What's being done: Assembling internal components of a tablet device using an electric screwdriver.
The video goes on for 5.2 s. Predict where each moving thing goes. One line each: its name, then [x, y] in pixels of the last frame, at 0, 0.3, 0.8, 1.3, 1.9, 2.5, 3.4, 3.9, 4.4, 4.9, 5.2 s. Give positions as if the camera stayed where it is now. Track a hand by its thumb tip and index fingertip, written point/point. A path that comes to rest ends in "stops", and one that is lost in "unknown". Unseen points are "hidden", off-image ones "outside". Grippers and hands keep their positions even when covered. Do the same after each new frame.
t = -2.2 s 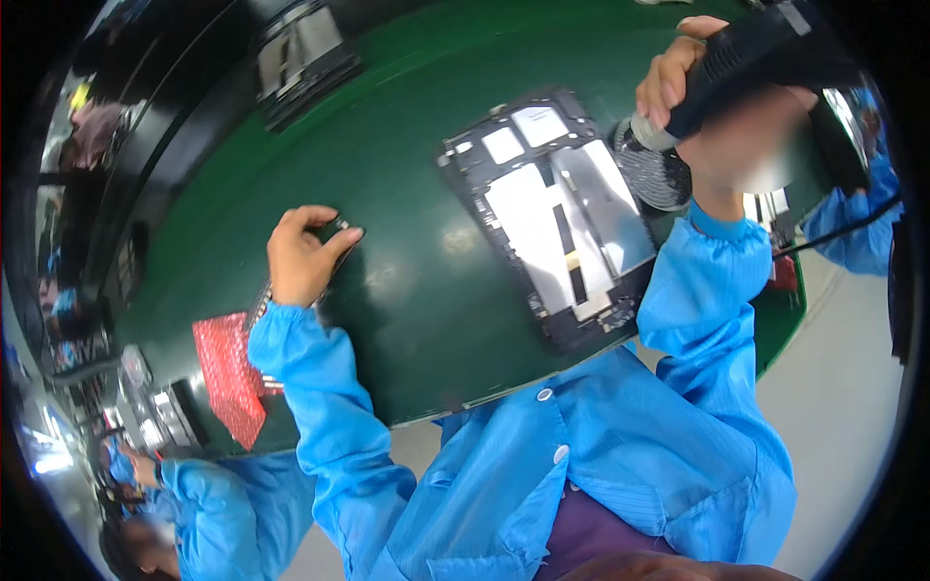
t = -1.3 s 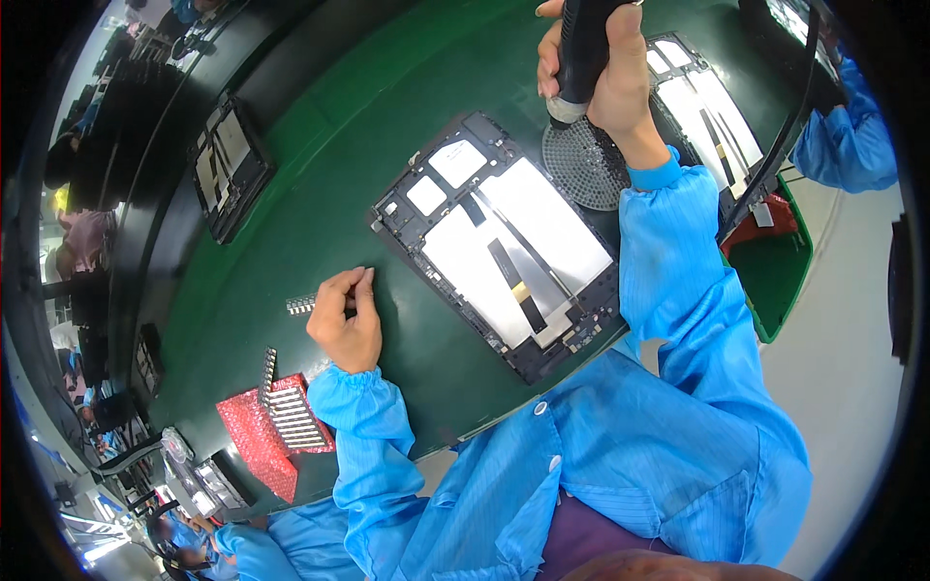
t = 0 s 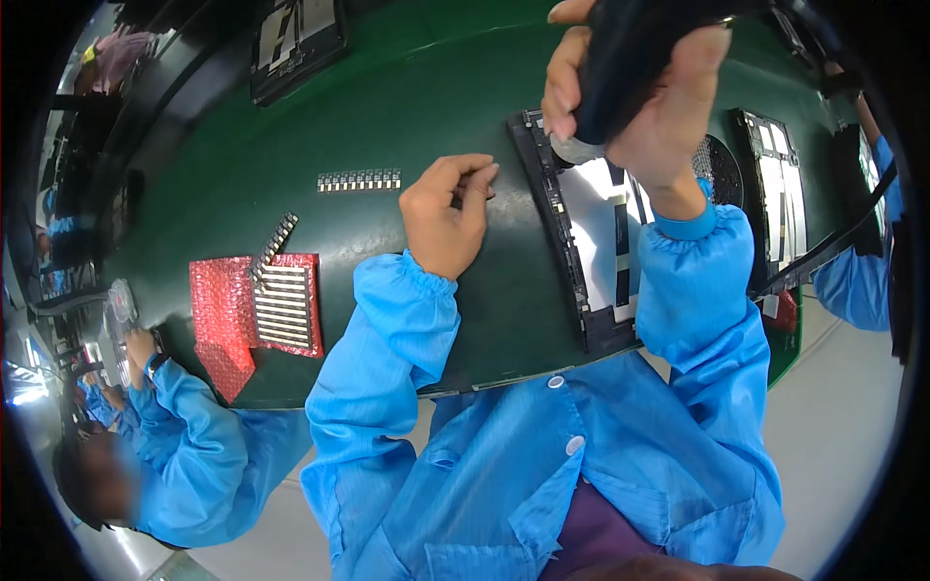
black electric screwdriver: [632, 61] [623, 68] [625, 76] [652, 88] [779, 167] [760, 135] [649, 153] [667, 112] [780, 123] [798, 141] [776, 132]
open tablet chassis: [596, 232] [596, 232] [596, 232] [596, 232] [596, 232] [460, 13] outside stops
open tablet chassis: hidden hidden hidden hidden hidden outside outside [617, 7] [584, 160] [580, 164] [576, 166]
left hand: [488, 172]/[487, 162] [479, 165]/[486, 155] [476, 171]/[494, 156] [472, 174]/[491, 157] [609, 339]/[630, 319] [472, 91]/[467, 58] [542, 2]/outside [497, 110]/[519, 53] [528, 305]/[549, 269] [545, 303]/[564, 266] [556, 300]/[574, 263]
right hand: [784, 74]/[569, 19] [721, 75]/[544, 46] [725, 88]/[542, 59] [722, 148]/[532, 87] [878, 204]/[793, 81] [790, 187]/[689, 96] [595, 185]/[616, 129] [624, 160]/[641, 109] [716, 109]/[736, 86] [724, 121]/[748, 96] [713, 119]/[731, 98]

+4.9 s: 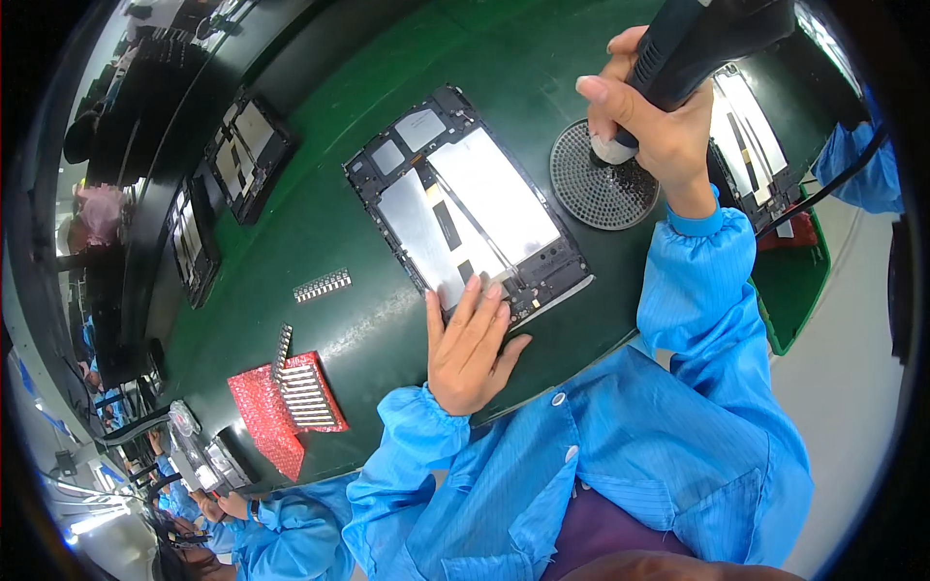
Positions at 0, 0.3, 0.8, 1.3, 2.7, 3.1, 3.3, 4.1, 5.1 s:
black electric screwdriver: [683, 55] [656, 60] [649, 60] [646, 58] [661, 83] [329, 131] [294, 161] [315, 153] [660, 73]
open tablet chassis: [465, 214] [470, 212] [476, 218] [468, 228] [476, 239] stops
left hand: [509, 335]/[504, 303] [520, 329]/[514, 295] [530, 336]/[532, 313] [486, 336]/[493, 327] [425, 259]/[406, 244] [432, 263]/[408, 243] [435, 260]/[412, 241] [439, 262]/[417, 240] [415, 271]/[399, 245]
right hand: [581, 90]/[599, 41] [573, 94]/[587, 54] [567, 102]/[578, 63] [566, 108]/[577, 62] [574, 111]/[579, 41] [285, 204]/[286, 145] [293, 230]/[277, 184] [295, 235]/[291, 199] [554, 126]/[570, 84]

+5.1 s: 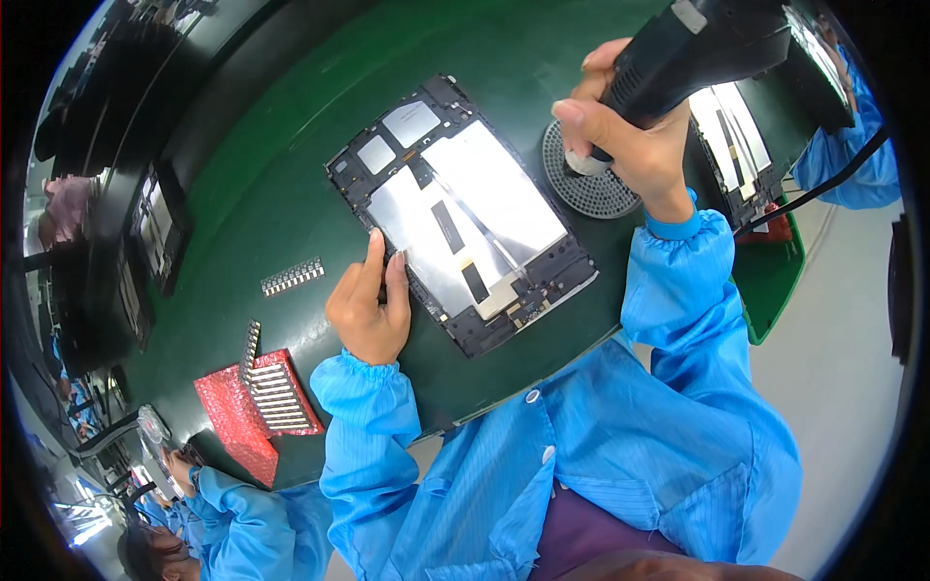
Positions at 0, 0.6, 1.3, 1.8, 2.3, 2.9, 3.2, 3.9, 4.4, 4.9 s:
black electric screwdriver: [676, 65] [651, 66] [526, 38] [331, 106] [328, 117] [322, 136] [336, 124] [616, 79] [495, 176] [432, 205]
open tablet chassis: [458, 218] [458, 218] [458, 218] [458, 218] [458, 218] [458, 218] [458, 218] [382, 139] [251, 86] [226, 118]
left hand: [396, 259]/[380, 231] [389, 265]/[360, 232] [442, 274]/[399, 239] [446, 277]/[400, 242] [448, 277]/[404, 244] [448, 279]/[405, 244] [447, 278]/[401, 241] [438, 231]/[427, 197] [355, 82]/[356, 46] [355, 28]/outside
right hand: [563, 107]/[582, 67] [548, 116]/[567, 74] [428, 113]/[424, 28] [299, 195]/[289, 139] [302, 203]/[292, 152] [307, 229]/[280, 180] [307, 227]/[288, 177] [574, 162]/[514, 71] [465, 259]/[468, 190] [456, 260]/[444, 182]

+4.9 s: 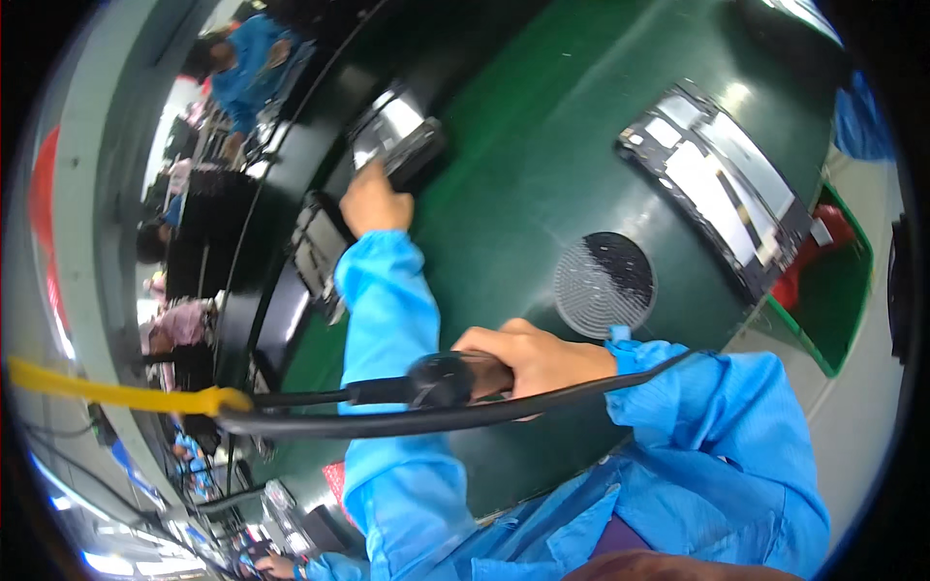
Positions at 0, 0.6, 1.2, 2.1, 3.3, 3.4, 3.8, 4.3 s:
black electric screwdriver: [450, 381] [541, 245] [549, 244] [568, 249] [601, 228] [598, 227] [586, 241] [574, 259]
open tablet chassis: [392, 138] [456, 329] [503, 345] stops
strip of small metal brackets: [393, 403] [393, 403] [417, 397] [436, 407] [427, 406] stops
left hand: [392, 196]/[380, 164] [491, 414]/[476, 380] [396, 414]/[385, 406] [410, 428]/[404, 430] [534, 383]/[530, 384] [533, 384]/[527, 385] [452, 396]/[444, 389] [461, 379]/[460, 374]
right hand: [470, 413]/[457, 363] [491, 335]/[488, 286] [507, 314]/[503, 264] [513, 316]/[506, 246] [543, 265]/[560, 216] [541, 262]/[560, 218] [534, 278]/[549, 230] [528, 289]/[518, 239]

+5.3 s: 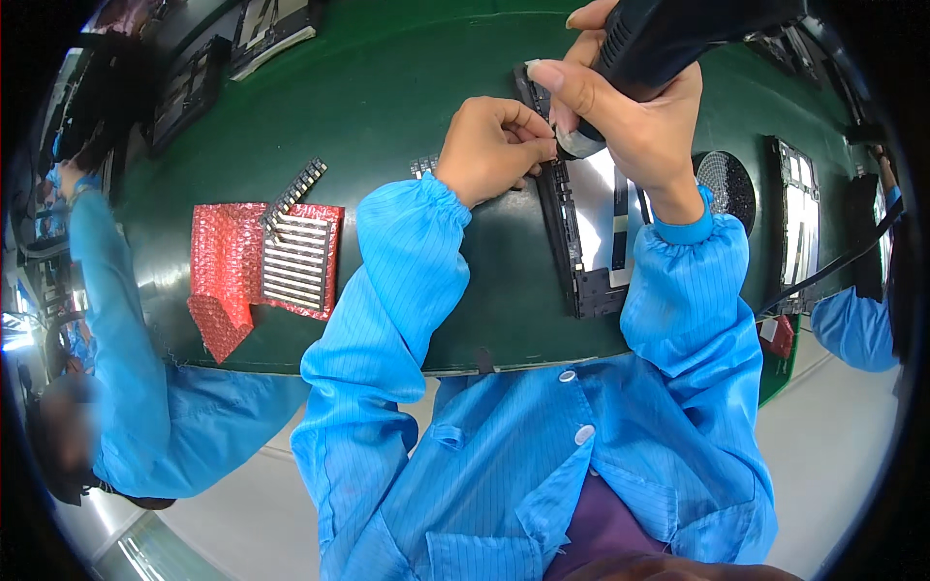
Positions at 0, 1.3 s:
black electric screwdriver: [654, 51] [836, 193]
left hand: [551, 150]/[545, 142] [541, 149]/[526, 142]
right hand: [544, 67]/[578, 23] [792, 168]/[811, 138]

